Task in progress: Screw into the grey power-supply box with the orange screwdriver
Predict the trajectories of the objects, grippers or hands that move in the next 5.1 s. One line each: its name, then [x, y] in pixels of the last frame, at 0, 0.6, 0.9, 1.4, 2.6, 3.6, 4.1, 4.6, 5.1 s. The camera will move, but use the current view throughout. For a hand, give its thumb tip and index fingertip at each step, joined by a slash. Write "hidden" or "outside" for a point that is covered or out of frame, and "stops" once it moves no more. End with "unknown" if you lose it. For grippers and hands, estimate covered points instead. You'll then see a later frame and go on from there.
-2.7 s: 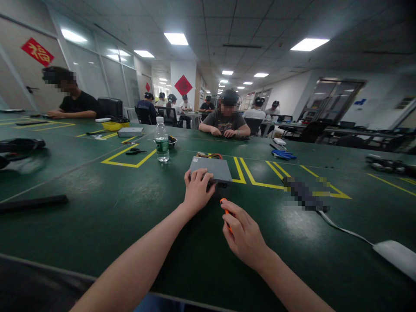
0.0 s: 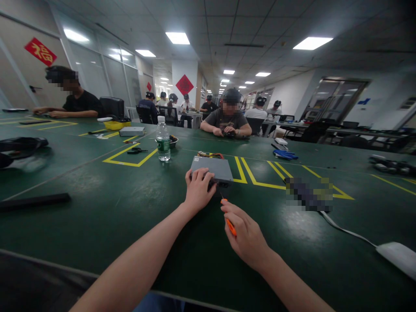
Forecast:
orange and black screwdriver: [226, 208] [226, 206] [225, 210] [230, 208] [224, 202] [230, 204] [234, 208] [245, 204] [242, 207]
right hand: [230, 221]/[221, 217] [230, 223]/[219, 225] [226, 225]/[221, 221] [232, 223]/[221, 218] [232, 222]/[220, 218] [231, 217]/[224, 215] [238, 220]/[232, 222] [246, 217]/[242, 218] [242, 218]/[238, 219]

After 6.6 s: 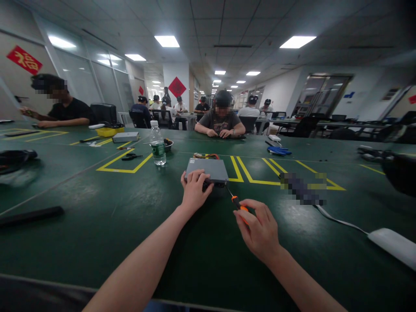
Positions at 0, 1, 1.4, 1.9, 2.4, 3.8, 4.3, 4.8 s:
orange and black screwdriver: [237, 204] [239, 203] [237, 202] [238, 208] [239, 206] [236, 208] [237, 209] [225, 210]
right hand: [239, 214]/[236, 212] [239, 215]/[237, 212] [239, 215]/[235, 213] [238, 216]/[236, 209] [239, 216]/[240, 209] [236, 216]/[237, 214] [239, 217]/[237, 213] [228, 218]/[223, 218]

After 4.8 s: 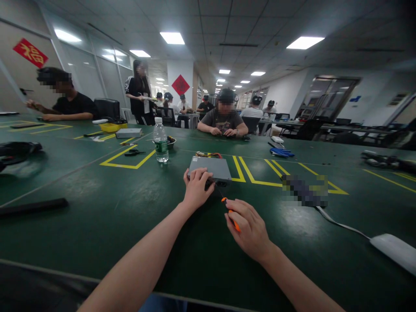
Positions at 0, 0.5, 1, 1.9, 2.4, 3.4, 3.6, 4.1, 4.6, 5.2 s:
orange and black screwdriver: [228, 209] [228, 206] [222, 206] [221, 204] [227, 201] [228, 201] [230, 198] [228, 199] [230, 195] [231, 197]
right hand: [230, 216]/[226, 216] [230, 214]/[226, 214] [224, 221]/[221, 219] [222, 220]/[213, 218] [230, 213]/[221, 211] [224, 212]/[224, 210] [232, 207]/[227, 202] [228, 210]/[223, 210] [232, 208]/[227, 202] [229, 209]/[227, 206]

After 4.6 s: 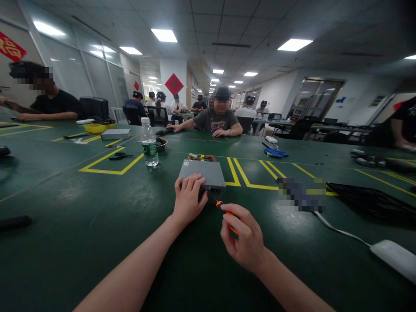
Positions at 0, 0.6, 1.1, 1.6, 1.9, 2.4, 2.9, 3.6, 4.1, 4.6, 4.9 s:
orange and black screwdriver: [223, 209] [224, 210] [222, 211] [219, 213] [221, 211] [219, 213] [221, 212] [222, 214] [218, 220] [216, 220] [217, 215]
right hand: [226, 223]/[220, 218] [222, 224]/[220, 223] [222, 225]/[222, 223] [219, 226]/[214, 226] [221, 225]/[215, 224] [217, 227]/[214, 228] [220, 225]/[217, 224] [223, 223]/[218, 217] [219, 229]/[211, 224] [219, 235]/[210, 231] [219, 229]/[216, 221]

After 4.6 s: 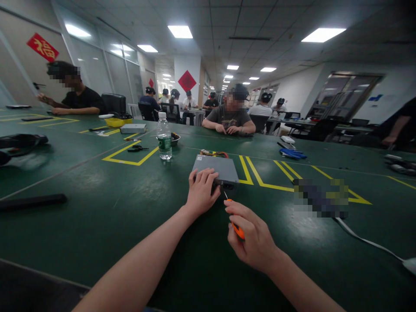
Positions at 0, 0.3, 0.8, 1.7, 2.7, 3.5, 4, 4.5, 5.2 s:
orange and black screwdriver: [231, 212] [232, 208] [237, 209] [238, 213] [239, 215] [236, 215] [251, 213] [250, 214] [253, 215]
right hand: [233, 227]/[226, 221] [233, 221]/[231, 213] [237, 217]/[240, 211] [234, 220]/[235, 210] [236, 223]/[234, 209] [238, 229]/[231, 223] [251, 224]/[246, 219] [246, 224]/[245, 212] [252, 224]/[255, 217]

